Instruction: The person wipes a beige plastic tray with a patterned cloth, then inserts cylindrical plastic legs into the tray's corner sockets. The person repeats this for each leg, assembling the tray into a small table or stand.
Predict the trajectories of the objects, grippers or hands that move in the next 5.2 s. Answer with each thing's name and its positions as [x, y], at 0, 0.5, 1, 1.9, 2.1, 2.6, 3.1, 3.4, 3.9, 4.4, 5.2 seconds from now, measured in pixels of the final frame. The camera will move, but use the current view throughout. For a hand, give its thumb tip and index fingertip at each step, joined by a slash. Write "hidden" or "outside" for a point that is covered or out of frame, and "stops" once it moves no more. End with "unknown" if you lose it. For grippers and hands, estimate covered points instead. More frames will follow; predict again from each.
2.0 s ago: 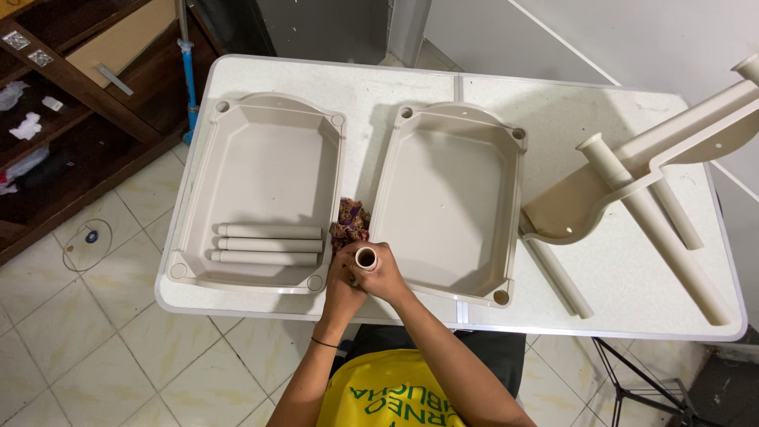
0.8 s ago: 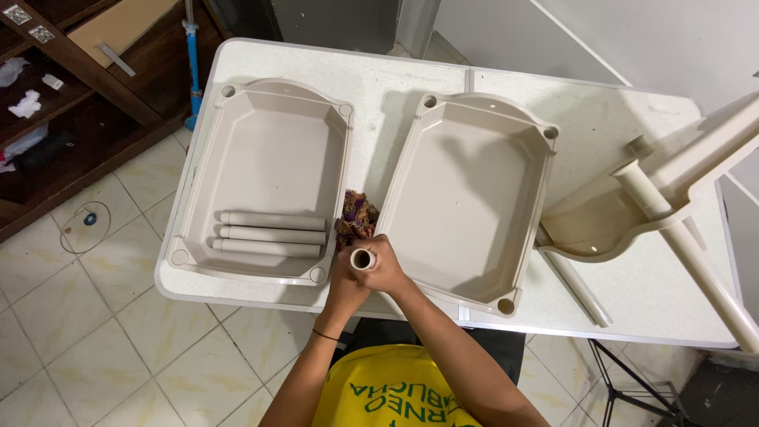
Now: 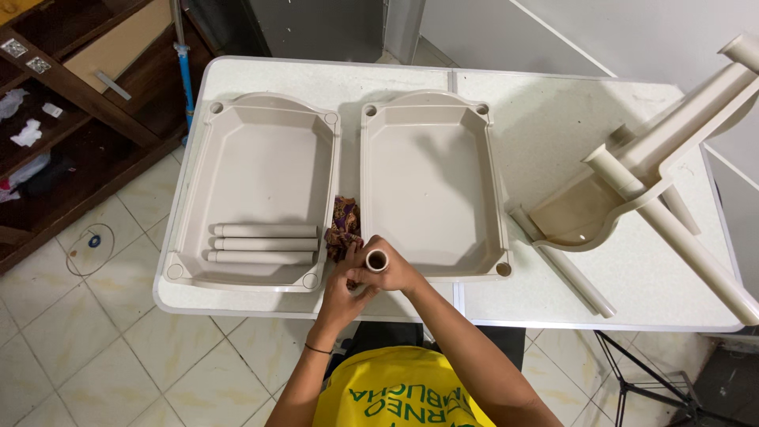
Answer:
beige plastic tray: [432, 187] [386, 160] [394, 148] [412, 142] [424, 144] [425, 141] [426, 144] [423, 142] [432, 140] [422, 142] [409, 143]
beige cylindrical plastic leg: [375, 262] [462, 232] [499, 239] [513, 264] [521, 268] [519, 264] [519, 266] [524, 262] [522, 269] [523, 262] [515, 261]
left hand: [382, 286]/[357, 247] [400, 280]/[354, 218] [438, 264]/[422, 216] [446, 280]/[435, 235] [454, 260]/[446, 229] [439, 244]/[447, 229] [440, 246]/[449, 230] [438, 242]/[446, 231] [446, 246]/[451, 232] [446, 245]/[450, 231] [433, 244]/[437, 232]
right hand: [347, 274]/[357, 277] [466, 238]/[461, 255] [534, 243]/[507, 252] [481, 289]/[485, 247] [484, 278]/[486, 255] [487, 273]/[489, 265] [482, 275]/[485, 268] [470, 262]/[476, 257] [467, 276]/[470, 263] [465, 270]/[465, 254] [478, 251]/[503, 260]

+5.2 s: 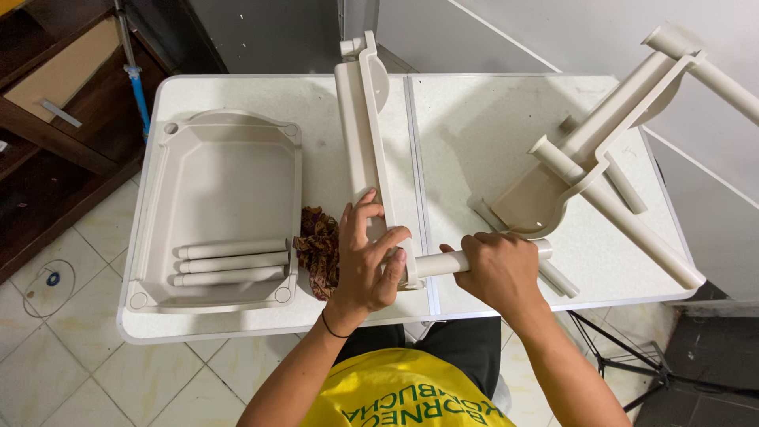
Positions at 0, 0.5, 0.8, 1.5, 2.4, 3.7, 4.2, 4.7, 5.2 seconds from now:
beige plastic tray: [368, 154] [375, 155] [363, 154] [368, 117] [355, 113] [356, 117] [349, 121] [356, 122] [361, 120]
beige cylindrical plastic leg: [483, 259] [479, 266] [477, 257] [472, 207] [465, 205] [464, 213] [465, 209] [472, 226] [474, 230]
left hand: [400, 251]/[405, 238] [402, 254]/[404, 241] [393, 254]/[396, 239] [403, 203]/[399, 185] [386, 198]/[390, 181] [393, 206]/[393, 185] [401, 213]/[395, 189] [409, 230]/[403, 210] [408, 232]/[403, 214]
right hand: [447, 252]/[471, 259] [467, 274]/[467, 269] [445, 250]/[460, 249] [448, 206]/[456, 203] [438, 204]/[447, 199] [435, 224]/[435, 220] [433, 220]/[433, 214] [440, 237]/[437, 226] [437, 241]/[435, 230]

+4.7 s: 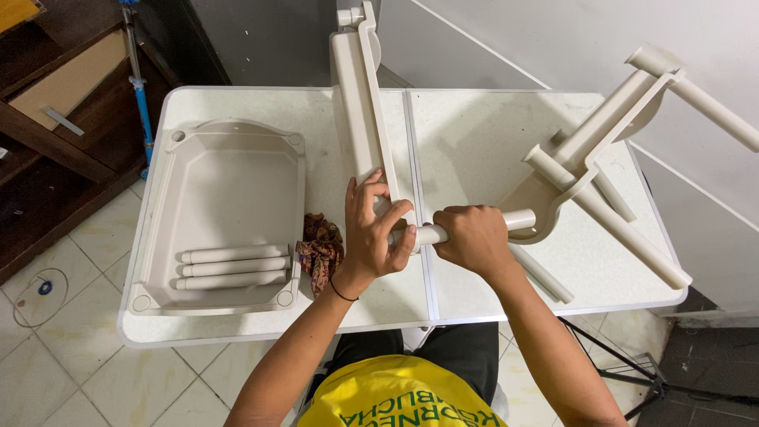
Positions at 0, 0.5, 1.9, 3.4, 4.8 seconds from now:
beige plastic tray: [365, 125] [368, 123] [377, 154] [389, 163] [389, 163]
beige cylindrical plastic leg: [472, 228] [475, 231] [377, 204] [333, 221] [333, 221]
beige cylindrical plastic leg: [231, 281] [231, 281] [231, 281] [231, 281] [315, 271]
left hand: [413, 229]/[407, 211] [411, 231]/[407, 214] [341, 220]/[340, 212] [270, 272]/[248, 261] [294, 275]/[290, 273]
right hand: [441, 238]/[438, 228] [438, 242]/[437, 232] [453, 232]/[469, 210] [314, 299]/[300, 274] [342, 269]/[333, 258]

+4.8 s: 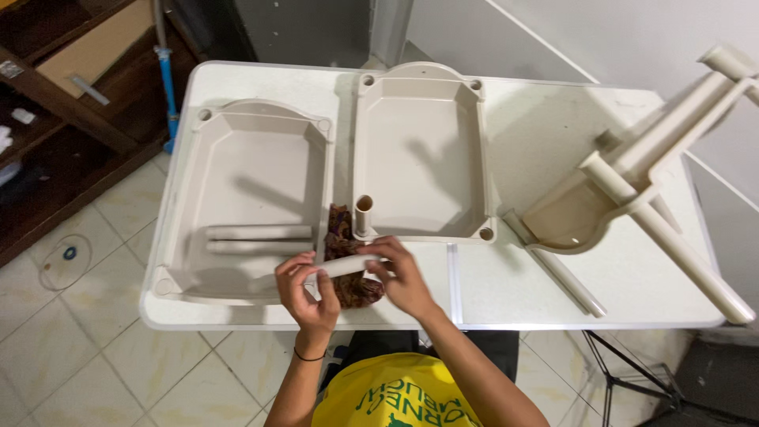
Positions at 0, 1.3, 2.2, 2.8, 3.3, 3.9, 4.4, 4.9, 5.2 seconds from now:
beige plastic tray: [421, 154] [421, 154] [414, 149] [408, 126] [414, 131] [409, 133] [393, 140] [416, 140] [413, 135]
beige cylindrical plastic leg: [363, 217] [363, 217] [340, 196] [399, 186] [438, 214] [480, 204] [505, 105] [550, 81] [543, 40]
beige cylindrical plastic leg: [344, 266] [482, 269] [509, 268] [459, 270] [453, 258] [461, 262] [472, 258] [483, 256] [495, 242]
left hand: [322, 268]/[318, 266] [440, 256]/[428, 239] [402, 218]/[395, 219] [394, 219]/[337, 191] [415, 230]/[358, 197] [401, 254]/[373, 222] [398, 245]/[352, 211] [413, 225]/[381, 194] [404, 206]/[377, 176]
right hand: [370, 263]/[361, 252] [471, 271]/[474, 257] [495, 258]/[501, 247] [443, 271]/[445, 257] [431, 262]/[429, 250] [438, 267]/[432, 255] [444, 266]/[441, 254] [442, 266]/[437, 244] [446, 261]/[451, 231]

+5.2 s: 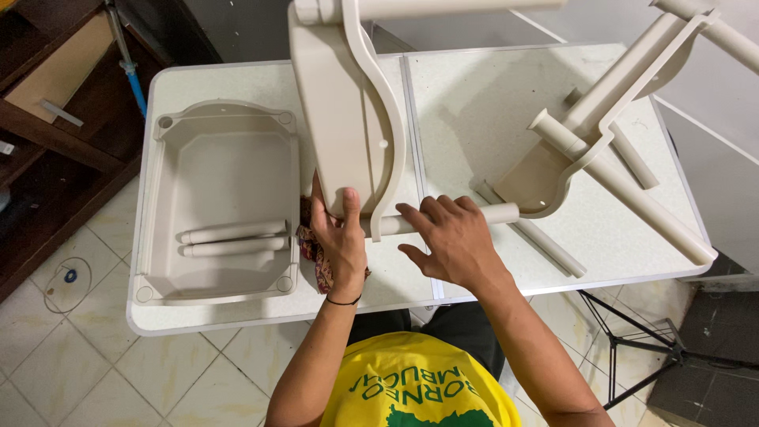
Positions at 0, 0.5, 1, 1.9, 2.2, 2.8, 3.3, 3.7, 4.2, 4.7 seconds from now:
beige plastic tray: [350, 119] [372, 117] [342, 122] [347, 125] [347, 127] [362, 129] [347, 137] [358, 134] [356, 134] [335, 135]
beige cylindrical plastic leg: [460, 5] [482, 0] outside outside outside [462, 4] [438, 12] [467, 26] [467, 37] [440, 44]
beige cylindrical plastic leg: [448, 219] [465, 222] [466, 219] [473, 219] [472, 222] [470, 228] [463, 230] [458, 234] [456, 235] [449, 236]
left hand: [349, 192]/[325, 165] [361, 197]/[337, 166] [350, 216]/[307, 176] [342, 207]/[304, 149] [332, 202]/[311, 148] [358, 203]/[324, 150] [359, 215]/[321, 162] [367, 211]/[323, 159] [366, 214]/[326, 162] [353, 221]/[315, 178]
right hand: [403, 243]/[405, 213] [429, 231]/[433, 226] [428, 220]/[426, 215] [430, 235]/[423, 222] [428, 235]/[426, 228] [431, 243]/[429, 237] [424, 247]/[425, 240] [423, 248]/[424, 244] [419, 248]/[418, 243] [411, 247]/[412, 243]

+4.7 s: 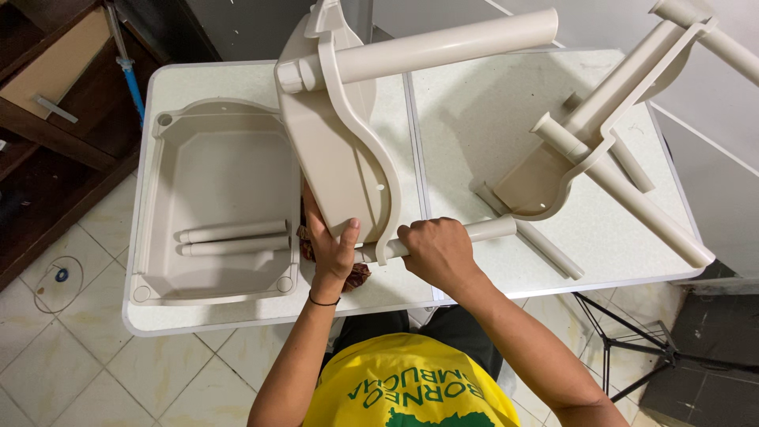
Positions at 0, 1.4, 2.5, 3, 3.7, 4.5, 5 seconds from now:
beige plastic tray: [338, 136] [332, 137] [338, 136] [341, 134] [332, 135] [321, 133] [319, 131]
beige cylindrical plastic leg: [446, 46] [439, 78] [447, 75] [454, 80] [431, 82] [405, 98] [385, 96]
beige cylindrical plastic leg: [451, 237] [442, 243] [441, 244] [440, 243] [440, 243] [434, 243] [429, 242]
left hand: [356, 223]/[318, 179] [375, 229]/[321, 189] [382, 225]/[334, 188] [381, 224]/[327, 179] [376, 226]/[319, 187] [391, 240]/[298, 215] [377, 229]/[292, 208]
right hand: [413, 249]/[414, 245] [404, 255]/[406, 250] [415, 254]/[419, 252] [404, 254]/[412, 248] [414, 254]/[419, 251] [405, 253]/[408, 251] [381, 256]/[383, 243]

